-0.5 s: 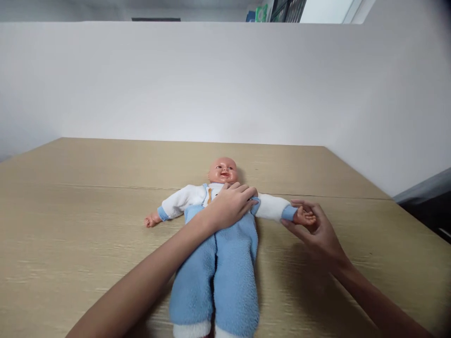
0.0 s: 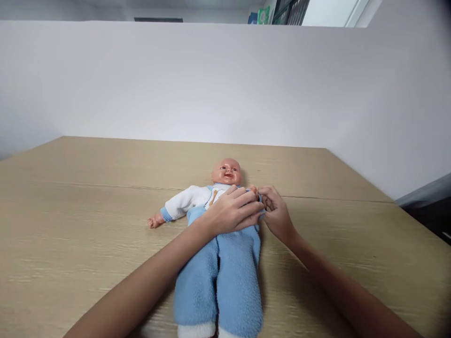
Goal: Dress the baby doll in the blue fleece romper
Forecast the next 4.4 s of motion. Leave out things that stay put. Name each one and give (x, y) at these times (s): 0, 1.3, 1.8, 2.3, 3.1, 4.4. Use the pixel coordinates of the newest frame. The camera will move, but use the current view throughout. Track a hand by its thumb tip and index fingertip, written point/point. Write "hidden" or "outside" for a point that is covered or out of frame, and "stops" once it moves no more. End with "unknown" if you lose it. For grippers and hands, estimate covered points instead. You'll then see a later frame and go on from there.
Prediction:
left hand: (264, 214)/(261, 208) (249, 196)/(245, 198) (241, 194)/(240, 190) (244, 193)/(242, 189) (244, 193)/(239, 188) (196, 210)/(193, 218)

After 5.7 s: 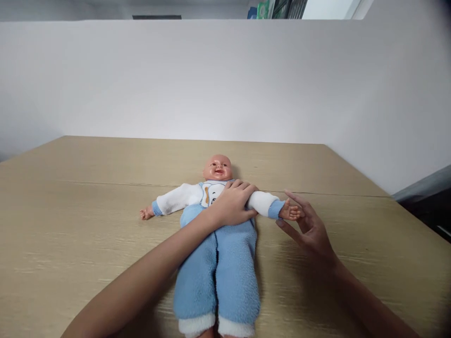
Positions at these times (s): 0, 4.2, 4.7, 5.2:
baby doll in blue fleece romper: (219, 233) hidden hidden (205, 219)
right hand: (277, 220)/(285, 195) (232, 226)/(238, 231) (251, 241)/(266, 251) (249, 240)/(265, 251)

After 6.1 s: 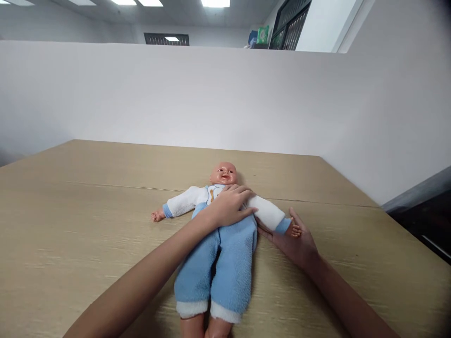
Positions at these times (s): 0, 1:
left hand: (257, 211)/(257, 197) (203, 194)/(210, 193)
right hand: (285, 208)/(267, 207) (248, 215)/(250, 204)

